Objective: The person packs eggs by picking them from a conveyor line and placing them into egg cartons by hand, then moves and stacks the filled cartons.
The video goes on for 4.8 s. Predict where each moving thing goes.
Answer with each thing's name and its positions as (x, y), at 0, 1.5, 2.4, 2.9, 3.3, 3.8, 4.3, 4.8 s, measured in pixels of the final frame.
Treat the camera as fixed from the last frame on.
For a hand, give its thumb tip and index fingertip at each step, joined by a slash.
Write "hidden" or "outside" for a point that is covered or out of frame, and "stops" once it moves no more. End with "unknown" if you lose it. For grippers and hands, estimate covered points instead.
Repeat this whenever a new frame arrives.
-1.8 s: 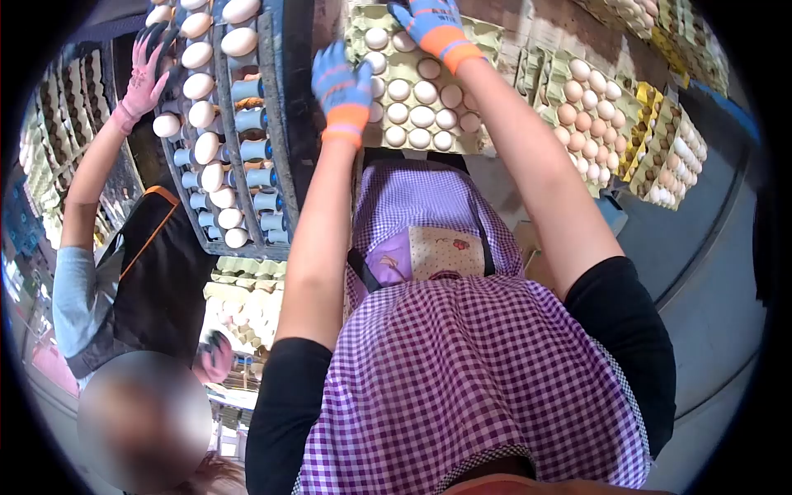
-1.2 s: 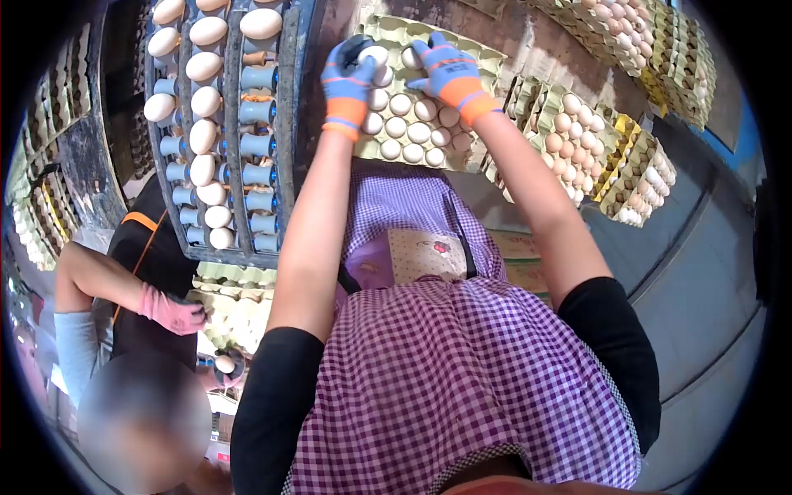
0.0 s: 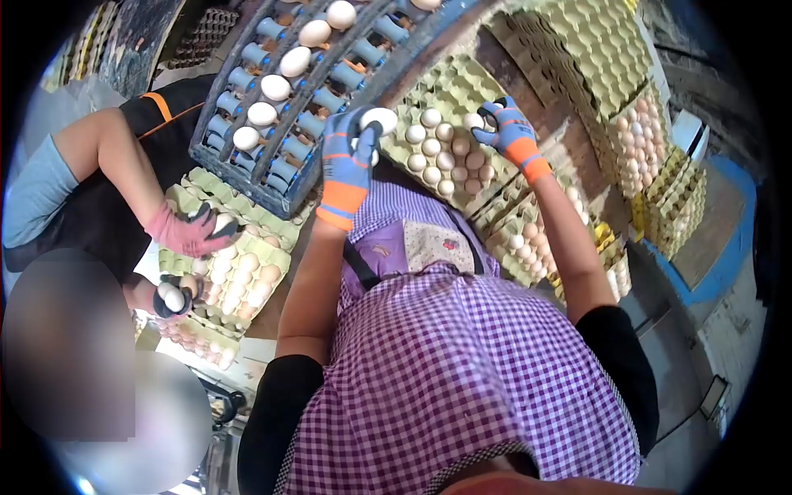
handful of white eggs: hidden (431, 131) (419, 144) (396, 154) (325, 170) hidden hidden hidden
handful of white eggs: hidden hidden (464, 146) (453, 141) (357, 135) (288, 128) hidden hidden
left hand: (373, 127)/(368, 110) (434, 126)/(441, 108) (422, 154)/(433, 130) (408, 162)/(408, 144) (341, 170)/(318, 152) (278, 160)/(256, 147) (412, 187)/(416, 157) (436, 156)/(433, 138)
right hand: (475, 138)/(478, 110) (445, 137)/(456, 122) (468, 150)/(480, 144) (442, 148)/(452, 131) (353, 153)/(356, 112) (300, 170)/(281, 143) (461, 171)/(470, 149) (473, 171)/(485, 150)

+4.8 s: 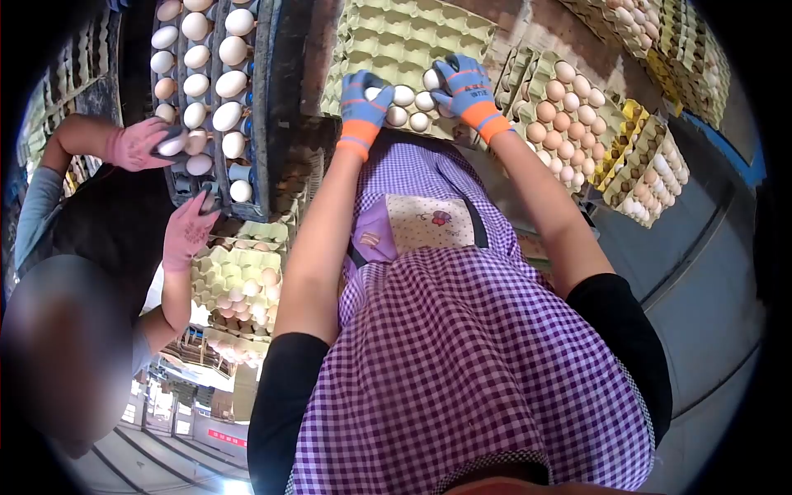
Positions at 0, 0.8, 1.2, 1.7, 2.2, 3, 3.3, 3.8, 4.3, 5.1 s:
pair of white eggs: (375, 98) (331, 137) (362, 110) (383, 124) (390, 163) (266, 211) (229, 196) hidden hidden hidden
pair of white eggs: (422, 110) (395, 108) (393, 105) (438, 86) (407, 94) (310, 101) (258, 78) (299, 118) (301, 144) hidden
left hand: (385, 95)/(372, 79) (339, 130)/(333, 107) (366, 115)/(372, 99) (400, 135)/(384, 112) (421, 179)/(395, 141) (280, 213)/(243, 201) (243, 195)/(211, 196) (244, 193)/(218, 194) (274, 213)/(239, 203) (270, 203)/(224, 210)
right hand: (437, 92)/(439, 63) (396, 132)/(397, 107) (391, 126)/(399, 101) (465, 121)/(452, 121) (413, 157)/(406, 149) (269, 199)/(264, 169) (222, 158)/(215, 119) (248, 197)/(240, 183) (269, 224)/(231, 218) (454, 117)/(461, 102)

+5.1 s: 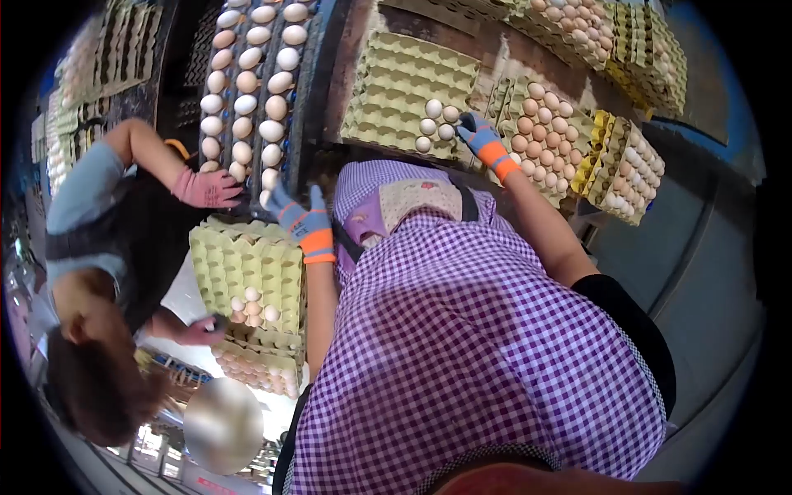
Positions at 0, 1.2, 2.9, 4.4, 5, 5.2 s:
pair of white eggs: (426, 135) (430, 133) (530, 172) (640, 236) (617, 265) (587, 229)
handful of pale eggs: (443, 118) (449, 127) (527, 169) (641, 236) hidden hidden
left hand: (305, 184)/(264, 183) (426, 131)/(431, 116) (523, 142)/(531, 153) (632, 235)/(633, 217) (600, 263)/(623, 234) (466, 138)/(446, 104)
right hand: (456, 129)/(460, 119) (453, 134)/(453, 116) (514, 179)/(531, 154) (653, 234)/(649, 218) (634, 225)/(613, 200) (607, 201)/(589, 186)

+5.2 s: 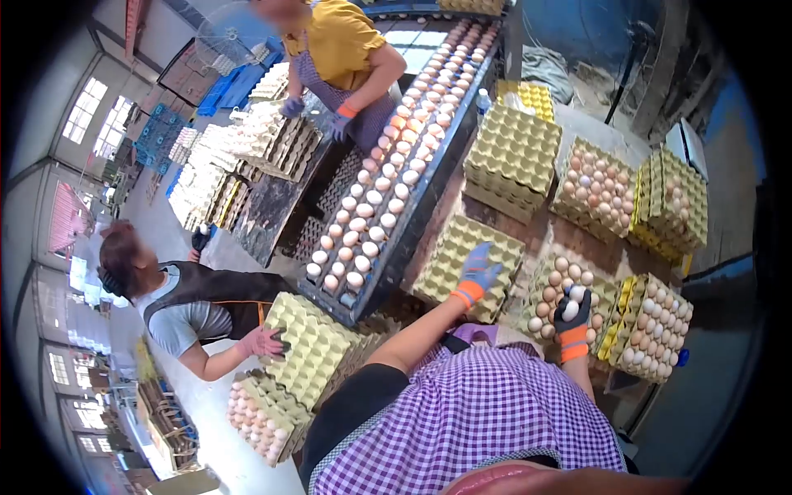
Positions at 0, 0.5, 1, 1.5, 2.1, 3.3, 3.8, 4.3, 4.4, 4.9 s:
green pulp egg tray: (468, 265) (475, 267) (471, 256) (489, 239) (533, 264) (651, 335) (653, 329) (620, 316) stops
pair of white eggs: (573, 303) (532, 305) (503, 286) (481, 231) (556, 265) (664, 338) (663, 337) (637, 319) (637, 319) hidden
left hand: (499, 266)/(490, 244) (433, 288)/(423, 281) (439, 272)/(442, 264) (452, 286)/(452, 262) (497, 308)/(500, 290) (548, 317)/(549, 314) (489, 324)/(492, 321) (425, 292)/(427, 289) (415, 288)/(416, 286) (403, 323)/(404, 316)
right hand: (591, 288)/(576, 281) (548, 293)/(537, 293) (520, 268)/(516, 270) (485, 235)/(493, 216) (574, 271)/(590, 254) (654, 356)/(670, 337) (662, 342)/(680, 327) (541, 289)/(546, 273) (506, 288)/(509, 273) (474, 295)/(473, 282)

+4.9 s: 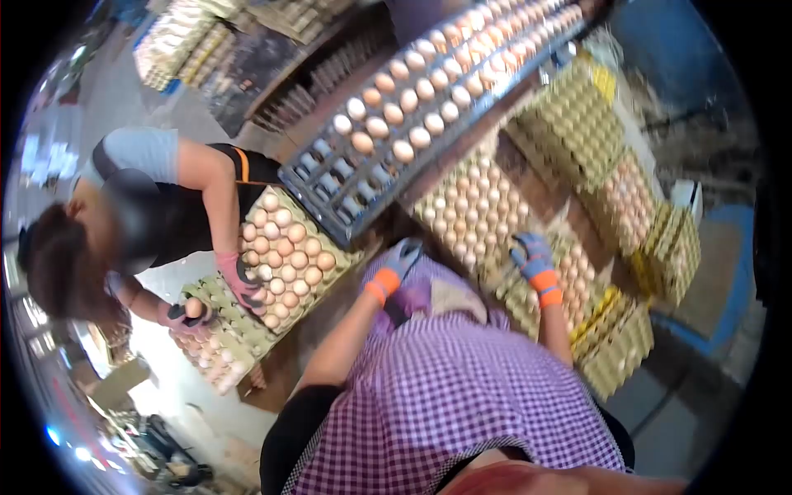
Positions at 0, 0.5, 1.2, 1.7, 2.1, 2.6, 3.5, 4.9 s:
stack of filled egg trays: (214, 346) (214, 346) (214, 346) (214, 346) (209, 344) (210, 345) (231, 329) (207, 346)
pair of pale eggs: hidden hidden (168, 341) (168, 341) (165, 340) (165, 340) (182, 313) (163, 330)
left hand: (417, 252)/(418, 244) (374, 318)/(372, 309) (292, 426)/(290, 417) (249, 421)/(243, 413) (205, 384)/(199, 380) (204, 385)/(200, 378) (194, 363)/(200, 352) unknown
right hand: (512, 253)/(515, 238) (438, 283)/(433, 265) (312, 390)/(298, 378) (235, 349)/(227, 331) (221, 352)/(203, 333) (232, 357)/(221, 339) (261, 302)/(251, 294) (213, 312)/(216, 304)

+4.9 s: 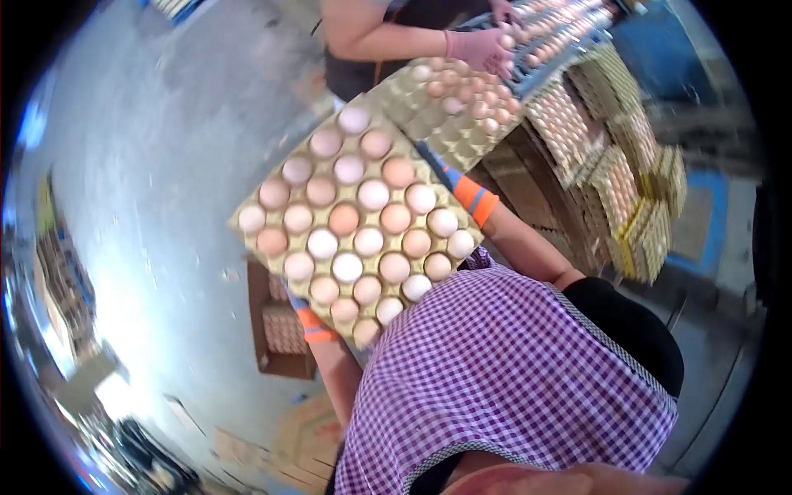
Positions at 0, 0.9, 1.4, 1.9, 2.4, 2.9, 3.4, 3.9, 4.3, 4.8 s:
stack of filled egg trays: (356, 223) (436, 159) (514, 121) (501, 117) (513, 108) stops
pair of pale eggs: (262, 207) (387, 67) (532, 61) (510, 81) (553, 56) (534, 34) (560, 100) (560, 94) (528, 80) (609, 187)
pale egg: hidden hidden (571, 114) (538, 121) (562, 119) (591, 118) (565, 118) stops
cream egg: hidden hidden hidden hidden hidden hidden (557, 128) (557, 128) (559, 128) (612, 214)
right hand: (429, 143)/(406, 145) (528, 172)/(507, 156) (574, 173)/(561, 165) (546, 160)/(536, 159) (563, 74)/(578, 71) (600, 119)/(597, 117) (561, 114)/(566, 115) (571, 131)/(573, 137) (565, 130)/(559, 127) (611, 207)/(613, 215)

